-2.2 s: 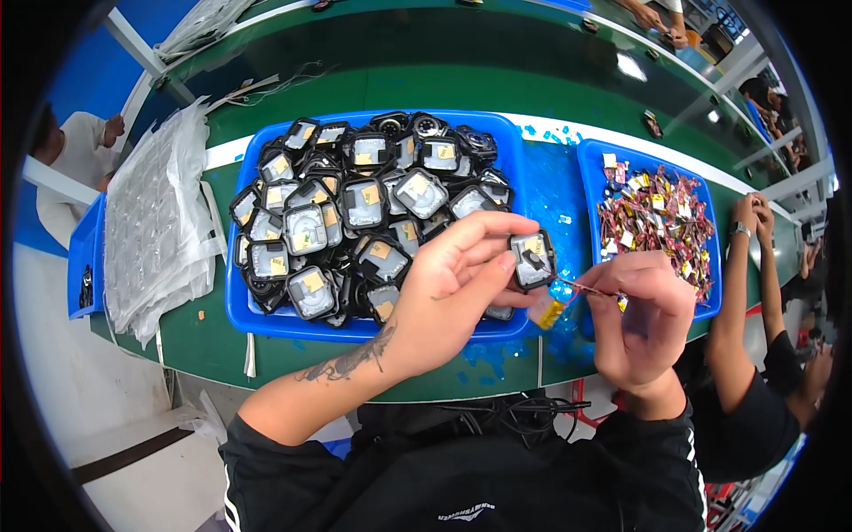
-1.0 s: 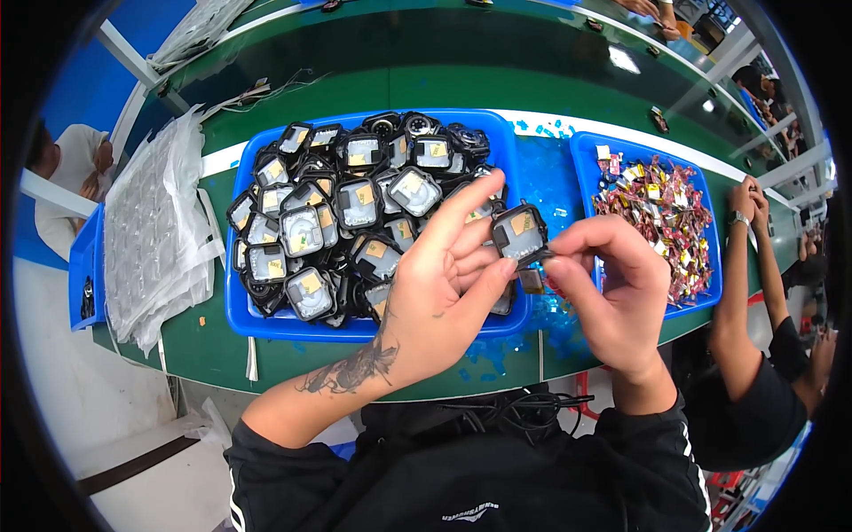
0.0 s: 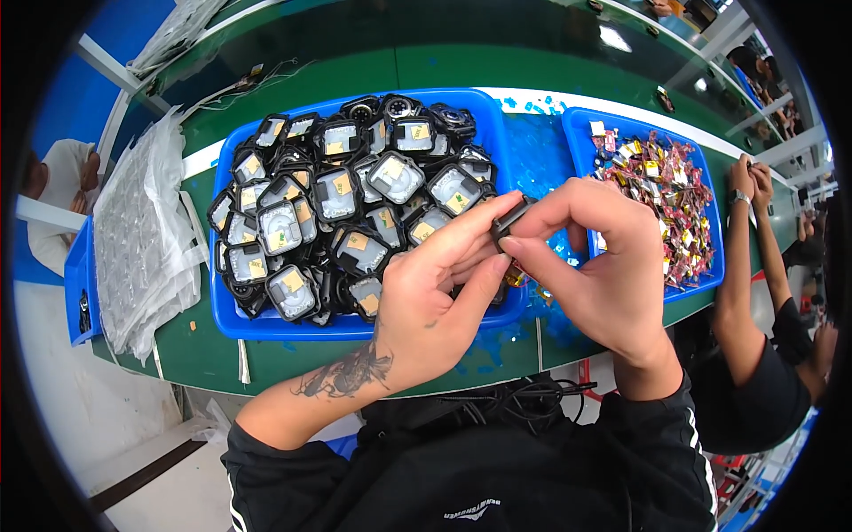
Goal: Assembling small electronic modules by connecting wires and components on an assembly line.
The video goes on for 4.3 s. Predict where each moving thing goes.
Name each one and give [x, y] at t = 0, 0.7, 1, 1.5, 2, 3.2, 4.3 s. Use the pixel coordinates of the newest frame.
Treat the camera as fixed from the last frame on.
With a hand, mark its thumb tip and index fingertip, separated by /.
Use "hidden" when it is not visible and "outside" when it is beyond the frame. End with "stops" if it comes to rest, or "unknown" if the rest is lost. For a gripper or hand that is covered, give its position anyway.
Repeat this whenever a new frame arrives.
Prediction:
black square watch casing: [511, 222] [524, 225] [517, 225] [525, 227] [510, 209] [626, 46] [626, 46]
red circuit board with wired battery: [516, 274] [530, 280] [509, 276] [535, 261] [512, 240] [625, 40] [625, 40]
left hand: [500, 260]/[507, 189] [501, 260]/[509, 192] [498, 252]/[493, 177] [519, 275]/[508, 193] [485, 243]/[468, 172] [278, 260]/[274, 238] [468, 278]/[461, 219]
right hand: [525, 244]/[537, 243] [526, 237]/[541, 187] [543, 295]/[526, 276] [532, 254]/[561, 244] [522, 223]/[536, 174] [427, 138]/[443, 116] [663, 207]/[668, 197]

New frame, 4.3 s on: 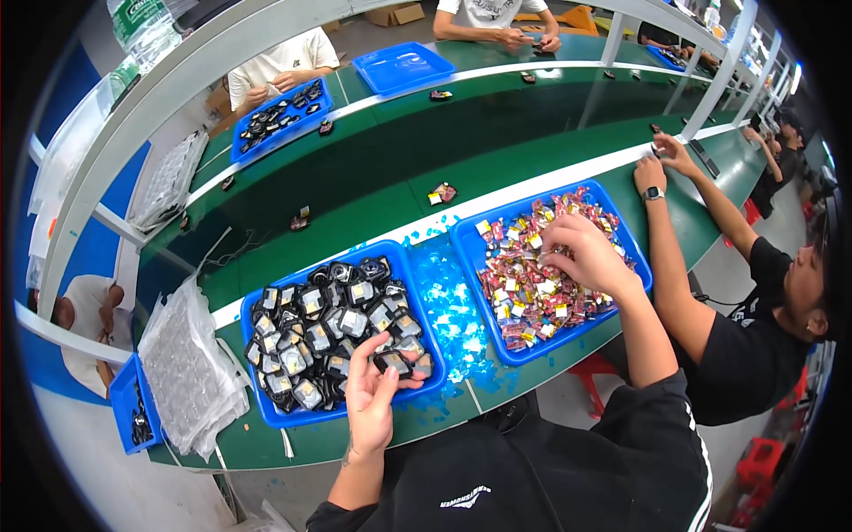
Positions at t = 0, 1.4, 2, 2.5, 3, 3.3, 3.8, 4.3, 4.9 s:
black square watch casing: [394, 362] [416, 347] [418, 344] [404, 329] [437, 331] [444, 331] [441, 339] [437, 343] [422, 335]
red circuit board with wired battery: hidden [439, 368] [446, 347] [468, 339] [448, 352] [451, 360] [446, 371] [436, 369] [440, 365]
left hand: [395, 367]/[386, 334] [433, 371]/[433, 365] [427, 359]/[434, 351] [391, 344]/[368, 303] [408, 354]/[409, 320] [410, 357]/[411, 326] [414, 368]/[411, 332] [401, 363]/[400, 329] [408, 365]/[409, 343]
right hand: [552, 262]/[552, 253] [441, 351]/[445, 343] [467, 320]/[464, 313] [459, 330]/[453, 320] [422, 341]/[421, 336] [426, 349]/[423, 345] [422, 354]/[422, 353] [412, 353]/[422, 328] [428, 360]/[423, 349]

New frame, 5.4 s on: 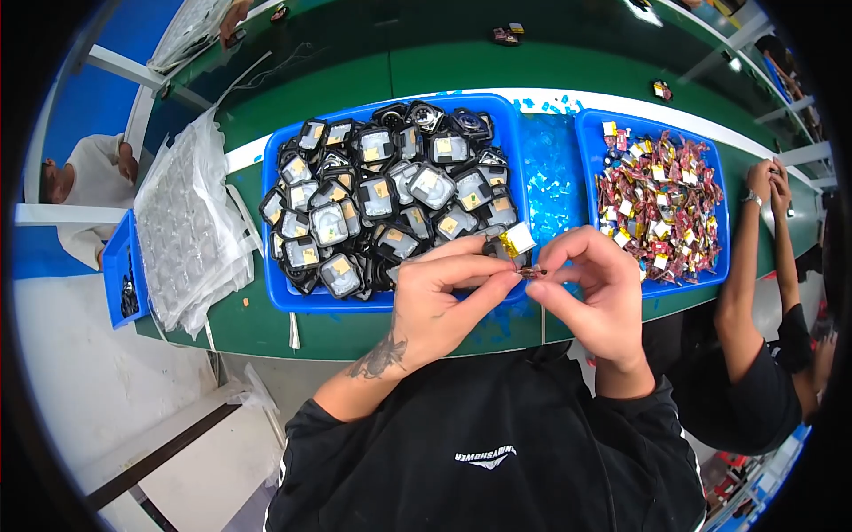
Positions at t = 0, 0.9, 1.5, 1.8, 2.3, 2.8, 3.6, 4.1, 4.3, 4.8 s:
black square watch casing: [501, 247] [492, 225] [535, 102] [549, 55] stops
red circuit board with wired battery: [526, 262] [495, 240] [537, 102] [549, 50] stops
black square watch casing: hidden hidden hidden hidden [417, 240] [489, 243] [529, 221] [505, 220] [509, 225] [515, 224]
red circuit board with wired battery: hidden hidden hidden hidden hidden [622, 219] [568, 244] [545, 239] [546, 244] [553, 248]
left hand: [507, 286]/[511, 265] [493, 263]/[449, 190] [368, 307]/[332, 290] [351, 296]/[303, 271] [414, 243]/[417, 215] [493, 257]/[501, 214] [560, 263]/[560, 250] [539, 245]/[546, 239] [539, 244]/[546, 243] [528, 251]/[546, 224]
right hand: [534, 283]/[543, 267] [514, 235]/[525, 188] [489, 63]/[497, 45] [387, 195]/[385, 172] [463, 251]/[462, 240] [631, 217]/[640, 215] [573, 249]/[579, 238] [576, 230]/[576, 213] [584, 216]/[578, 194] [571, 248]/[575, 231]

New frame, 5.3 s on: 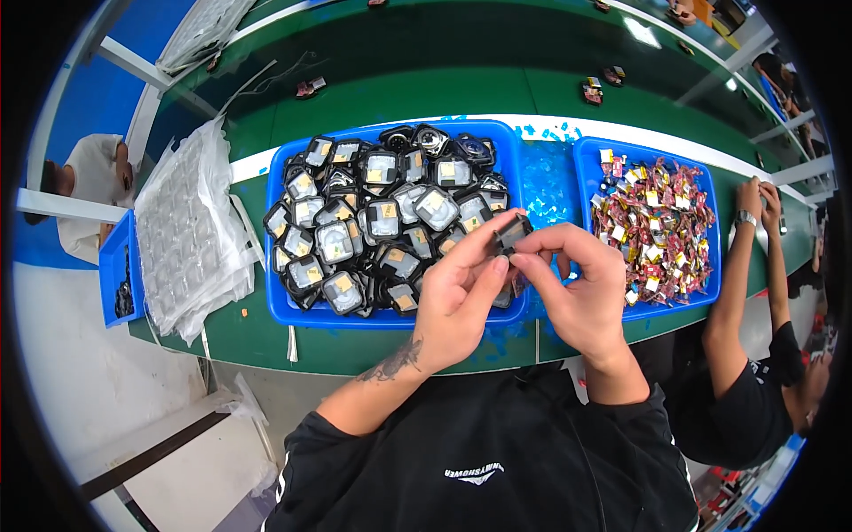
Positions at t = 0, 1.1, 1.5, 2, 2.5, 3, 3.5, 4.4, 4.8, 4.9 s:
black square watch casing: [514, 235] [514, 266] [491, 246] [497, 261] [501, 289] [500, 275] [498, 288] [469, 144] [504, 87] [537, 89]
red circuit board with wired battery: [515, 277] [503, 296] [508, 273] [523, 294] [524, 316] [518, 287] [510, 291] [457, 138] [497, 82] [533, 84]
left hand: [506, 262]/[511, 209] [500, 283]/[518, 241] [488, 256]/[493, 206] [503, 293]/[519, 267] [502, 320]/[506, 308] [507, 309]/[512, 288] [498, 301]/[497, 253] [407, 393]/[375, 358] unknown
right hand: [522, 258]/[522, 248] [514, 271]/[559, 259] [528, 284]/[534, 261] [541, 288]/[544, 282] [534, 304]/[543, 305] [522, 298]/[536, 271] [515, 300]/[528, 253] [519, 144]/[523, 112] [517, 95]/[526, 75] [528, 91]/[535, 73]

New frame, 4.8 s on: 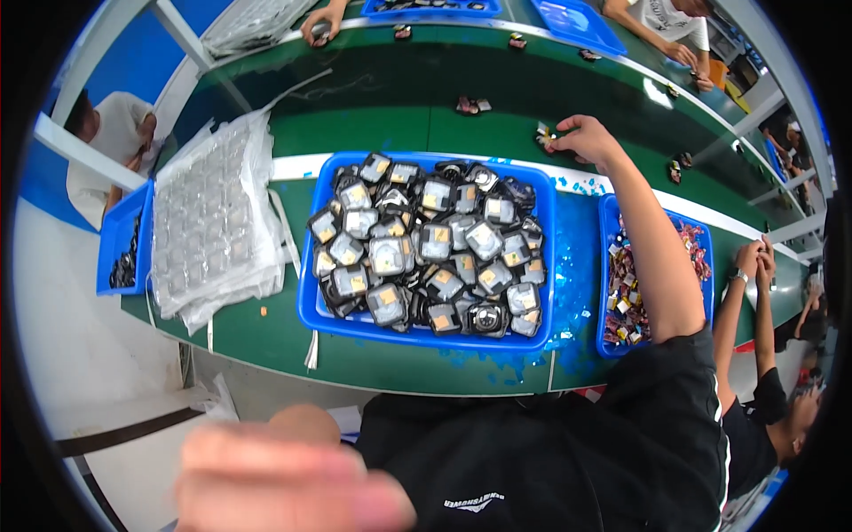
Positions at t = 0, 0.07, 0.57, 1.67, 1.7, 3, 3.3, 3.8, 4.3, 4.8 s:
black square watch casing: [549, 141] [577, 146] stops
red circuit board with wired battery: [545, 136] [575, 142] stops
black square watch casing: hidden hidden [375, 302] [581, 266] [578, 268] [554, 269] [557, 268] [553, 268] [561, 278] [553, 265]
red circuit board with wired battery: hidden hidden hidden [614, 290] [611, 290] [576, 286] [554, 294] [547, 299] [550, 307] [562, 291]
left hand: outside [359, 497]/[323, 415] [377, 308]/[366, 286] [586, 311]/[581, 294] [582, 309]/[577, 295] [532, 299]/[536, 244] [530, 305]/[541, 254] [529, 307]/[539, 258] [532, 308]/[544, 262] [531, 303]/[554, 279]
right hand: [548, 148]/[557, 130] [559, 145]/[566, 129] [626, 236]/[628, 226] [599, 296]/[603, 285] [597, 295]/[601, 284] [576, 300]/[575, 283] [556, 299]/[557, 288] [547, 293]/[549, 286] [547, 289]/[573, 289] [562, 307]/[563, 292]

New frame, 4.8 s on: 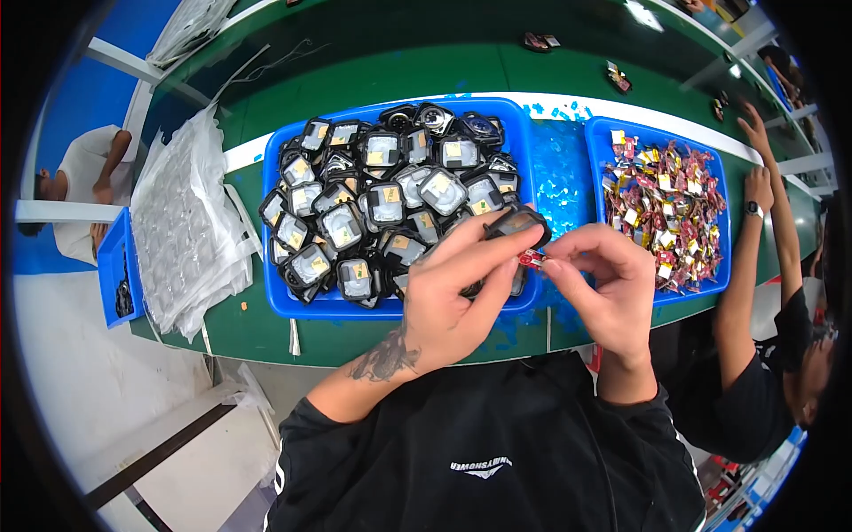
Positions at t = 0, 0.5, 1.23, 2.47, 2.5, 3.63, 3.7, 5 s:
black square watch casing: [516, 226] [499, 250] [512, 254] [521, 69] [514, 64] [533, 65] stops
red circuit board with wired battery: [531, 261] [520, 281] [517, 270] [512, 62] [505, 59] [528, 60] stops
black square watch casing: [354, 278] [354, 278] [354, 278] [354, 278] [354, 278] [494, 234] [508, 203] [641, 216]
red circuit board with wired battery: hidden hidden hidden hidden hidden [638, 188] [628, 204] [666, 228]
left hand: [510, 264]/[534, 234] [502, 280]/[514, 261] [512, 288]/[521, 247] [368, 298]/[342, 277] [359, 299]/[332, 280] [515, 260]/[525, 221] [545, 253]/[552, 218] [672, 232]/[667, 235]
right hand: [549, 266]/[548, 247] [545, 277]/[543, 266] [536, 269]/[552, 254] [524, 71]/[528, 52] [518, 58]/[523, 42] [650, 187]/[651, 174] [647, 198]/[651, 182] [662, 242]/[670, 220]

